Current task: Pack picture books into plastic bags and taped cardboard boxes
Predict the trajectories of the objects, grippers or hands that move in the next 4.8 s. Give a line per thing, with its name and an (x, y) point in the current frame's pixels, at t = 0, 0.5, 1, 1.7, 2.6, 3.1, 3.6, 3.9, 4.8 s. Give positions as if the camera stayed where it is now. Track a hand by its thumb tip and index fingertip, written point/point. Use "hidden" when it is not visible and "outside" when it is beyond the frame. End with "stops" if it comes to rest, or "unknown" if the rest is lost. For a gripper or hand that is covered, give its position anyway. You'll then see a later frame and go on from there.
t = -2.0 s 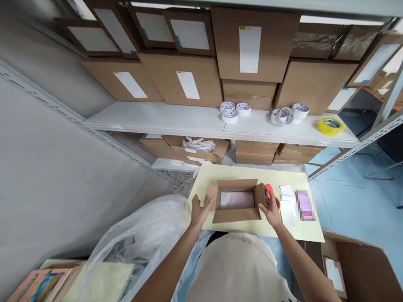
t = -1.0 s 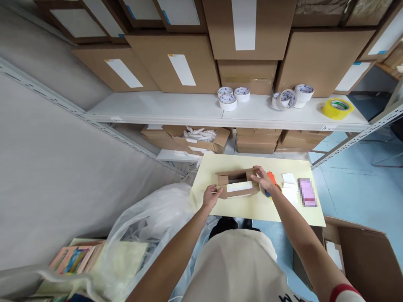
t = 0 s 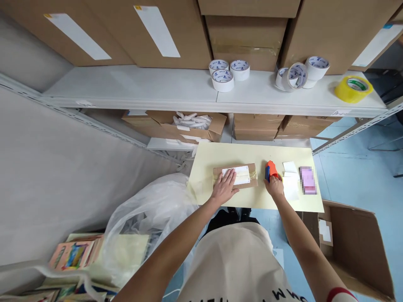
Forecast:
small cardboard box with white labels: (236, 177) (235, 177) (228, 183) (226, 182) (226, 182) (231, 180) (230, 182) (233, 180) (223, 175)
orange and blue tape dispenser: (271, 172) (262, 164) (238, 177) (238, 177) (239, 181) (238, 179) (238, 180) (240, 179) (258, 172)
left hand: (238, 188)/(237, 172) (238, 188)/(239, 172) (230, 189)/(235, 179) (227, 171)/(229, 173) (207, 171)/(208, 175) (214, 172)/(209, 166) (227, 197)/(227, 165) (227, 192)/(230, 167) (250, 189)/(244, 163)
right hand: (265, 180)/(267, 178) (269, 167)/(273, 173) (242, 168)/(254, 175) (245, 169)/(256, 177) (243, 173)/(254, 182) (243, 174)/(252, 182) (241, 173)/(250, 182) (245, 174)/(253, 181) (262, 170)/(273, 174)

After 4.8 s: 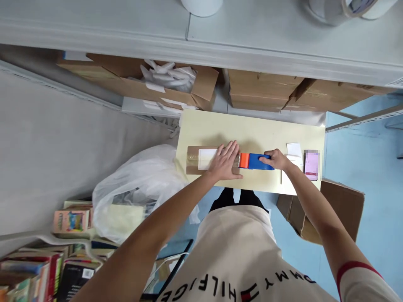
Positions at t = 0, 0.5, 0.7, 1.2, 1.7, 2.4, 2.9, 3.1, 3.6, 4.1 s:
small cardboard box with white labels: (212, 160) (214, 160) (214, 162) (215, 161) (213, 161) (217, 163) (221, 154) (224, 161) (228, 160) (243, 160)
orange and blue tape dispenser: (256, 161) (267, 155) (272, 153) (271, 163) (270, 166) (270, 166) (270, 166) (270, 166) (269, 165) (279, 187)
left hand: (243, 177)/(240, 146) (247, 176)/(246, 168) (250, 174)/(250, 155) (197, 163)/(191, 154) (190, 166)/(194, 161) (199, 170)/(198, 160) (204, 163)/(203, 154) (205, 168)/(205, 159) (216, 167)/(209, 156) (278, 169)/(270, 173)

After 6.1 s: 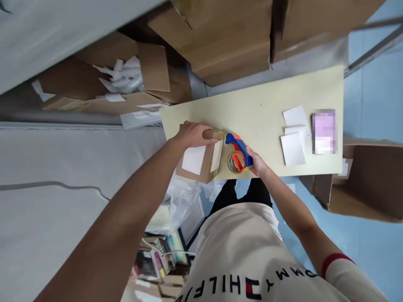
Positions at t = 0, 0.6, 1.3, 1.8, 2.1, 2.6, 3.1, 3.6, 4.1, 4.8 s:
small cardboard box with white labels: (200, 157) (195, 156) (201, 158) (195, 155) (197, 153) (200, 148) (197, 148) (199, 147) (190, 149) (191, 146)
orange and blue tape dispenser: (239, 154) (226, 150) (229, 194) (232, 152) (238, 156) (231, 149) (224, 142) (228, 187) (228, 150) (203, 189)
left hand: (216, 141)/(214, 130) (213, 145)/(207, 120) (208, 139)/(194, 117) (195, 154)/(183, 133) (196, 153)/(186, 134) (194, 156)/(181, 141) (201, 157)/(190, 127) (202, 154)/(186, 126) (202, 158)/(194, 137) (200, 155)/(193, 135)
right hand: (245, 146)/(237, 151) (230, 159)/(228, 137) (234, 203)/(236, 178) (236, 157)/(230, 143) (246, 166)/(238, 148) unknown

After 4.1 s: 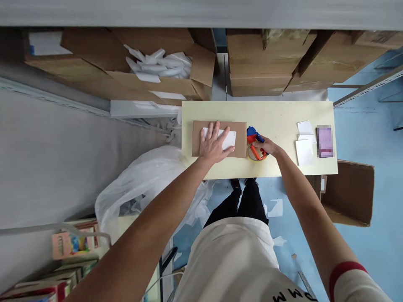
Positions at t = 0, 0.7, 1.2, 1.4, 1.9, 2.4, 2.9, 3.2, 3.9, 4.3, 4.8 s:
small cardboard box with white labels: (219, 139) (220, 137) (219, 139) (219, 139) (219, 139) (219, 139) (219, 139) (219, 139) (219, 139) (236, 148) (238, 150)
orange and blue tape dispenser: (256, 143) (229, 179) (250, 175) (245, 183) (244, 170) outside outside outside stops
left hand: (233, 147)/(229, 128) (232, 144)/(227, 126) (235, 193)/(233, 184) (244, 203)/(237, 182) (239, 188)/(227, 169) (303, 33)/(281, 21) outside (259, 42)/(245, 21) (202, 153)/(200, 148) (213, 147)/(212, 142) (228, 157)/(220, 138)
right hand: (251, 142)/(251, 137) (227, 186)/(223, 166) (253, 189)/(267, 161) (243, 203)/(263, 173) (263, 196)/(276, 170) (314, 72)/(346, 18) outside (289, 74)/(302, 36) (247, 163)/(244, 144) (256, 161)/(265, 139) (246, 166)/(260, 143)

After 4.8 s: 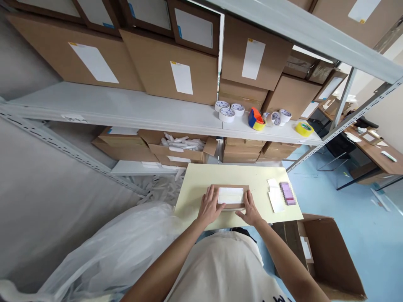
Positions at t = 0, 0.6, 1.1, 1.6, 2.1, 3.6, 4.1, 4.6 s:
white adhesive shipping label: (276, 201) (276, 201) (276, 201) (276, 201) (274, 201) (283, 188) (270, 184) (270, 184)
left hand: (223, 202)/(218, 188) (229, 202)/(222, 184) (228, 192)/(226, 184) (268, 205)/(269, 201) (268, 213)/(268, 211) (275, 189)/(276, 192) (260, 180)/(259, 182) (279, 192)/(278, 198)
right hand: (236, 212)/(245, 191) (239, 202)/(245, 186) (250, 199)/(250, 187) (276, 212)/(269, 199) (276, 212)/(268, 202) (279, 194)/(278, 185) (276, 192)/(275, 196) (278, 194)/(275, 198)

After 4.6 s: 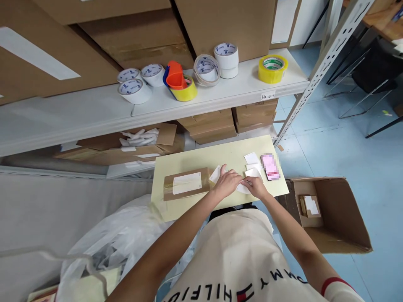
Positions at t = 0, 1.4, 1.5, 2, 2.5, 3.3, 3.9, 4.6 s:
white adhesive shipping label: (221, 175) (226, 174) (226, 173) (219, 183) (190, 187) (130, 229) (124, 239) (110, 229)
white shipping label sheet: (244, 187) (251, 187) (252, 186) (256, 180) stops
left hand: (240, 180)/(240, 186) (229, 168)/(227, 171) (227, 167)/(225, 171) (218, 172)/(217, 178) (184, 197)/(188, 196) (135, 230)/(152, 222) (132, 241)/(148, 237) (141, 238)/(148, 242)
right hand: (241, 181)/(241, 185) (251, 183)/(252, 183) (252, 182)/(251, 181) (224, 184)/(228, 168) (207, 182)/(221, 167) (157, 224)/(153, 221) (154, 235)/(154, 230) (139, 242)/(147, 238)

